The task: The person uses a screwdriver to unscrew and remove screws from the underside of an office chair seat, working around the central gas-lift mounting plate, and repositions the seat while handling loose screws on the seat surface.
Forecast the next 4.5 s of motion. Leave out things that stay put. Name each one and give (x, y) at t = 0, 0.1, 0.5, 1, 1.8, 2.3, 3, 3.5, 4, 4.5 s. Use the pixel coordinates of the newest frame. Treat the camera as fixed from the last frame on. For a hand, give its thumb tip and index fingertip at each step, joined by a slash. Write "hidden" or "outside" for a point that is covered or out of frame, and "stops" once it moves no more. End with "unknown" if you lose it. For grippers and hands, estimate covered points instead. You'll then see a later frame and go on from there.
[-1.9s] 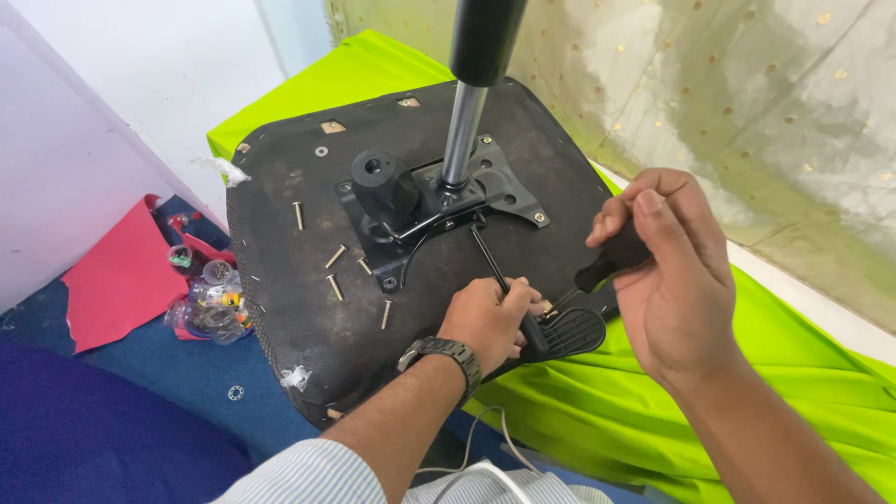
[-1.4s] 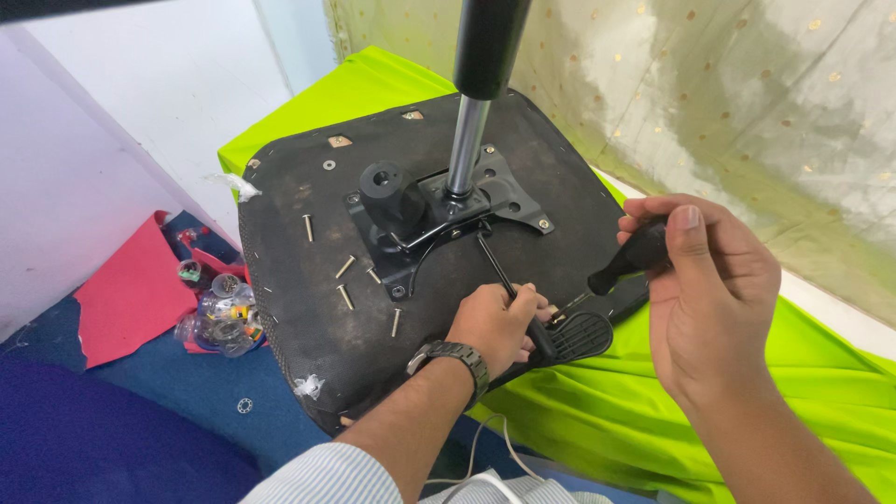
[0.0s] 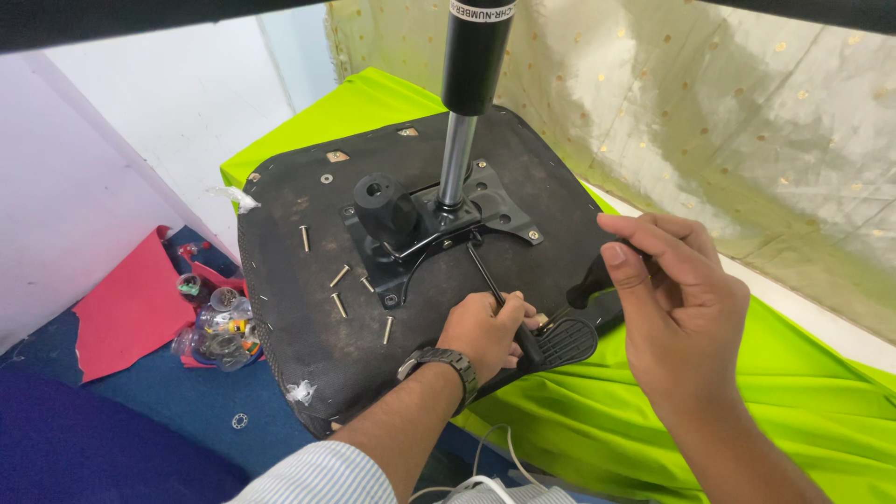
right hand: (612, 250)/(608, 220) (624, 251)/(619, 214) (616, 248)/(613, 217) (608, 260)/(605, 231) (621, 265)/(621, 229) (618, 266)/(612, 228) (634, 263)/(627, 229) (637, 269)/(625, 233) (632, 269)/(627, 228) (630, 269)/(622, 237)

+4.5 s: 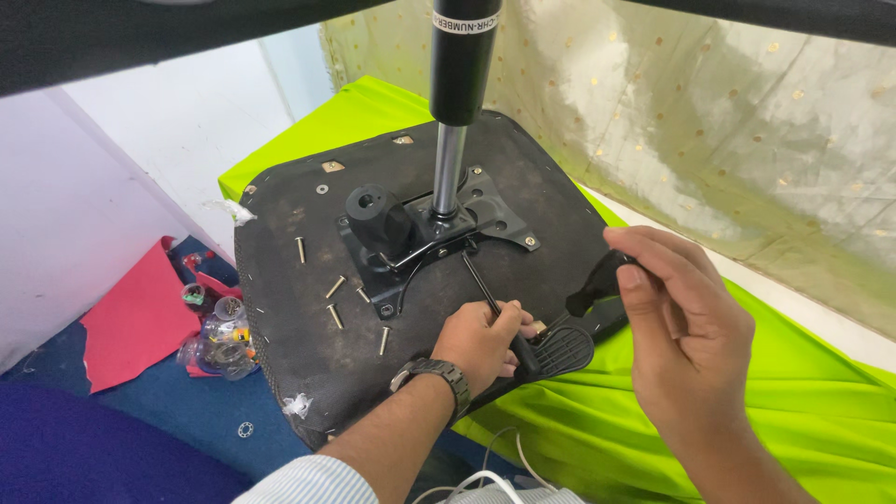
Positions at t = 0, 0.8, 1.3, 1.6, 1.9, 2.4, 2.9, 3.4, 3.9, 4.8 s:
right hand: (629, 280)/(620, 248) (611, 284)/(618, 247) (630, 287)/(633, 251) (614, 299)/(620, 260) (632, 289)/(630, 239) (627, 293)/(631, 252) (636, 286)/(633, 245) (638, 284)/(635, 248) (644, 277)/(639, 234) (638, 286)/(626, 258)

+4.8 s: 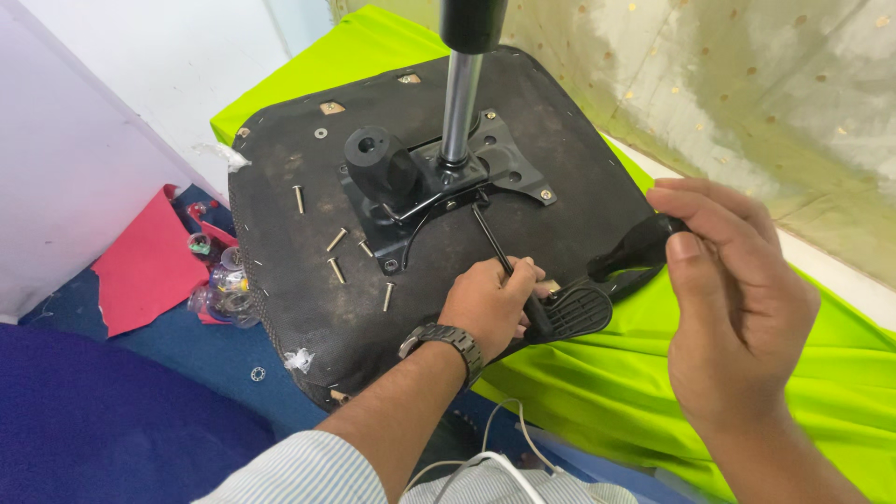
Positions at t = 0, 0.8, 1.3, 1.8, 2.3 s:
right hand: (677, 235)/(666, 202) (699, 237)/(689, 199) (682, 240)/(679, 208) (641, 229)/(653, 185) (656, 221)/(658, 190)

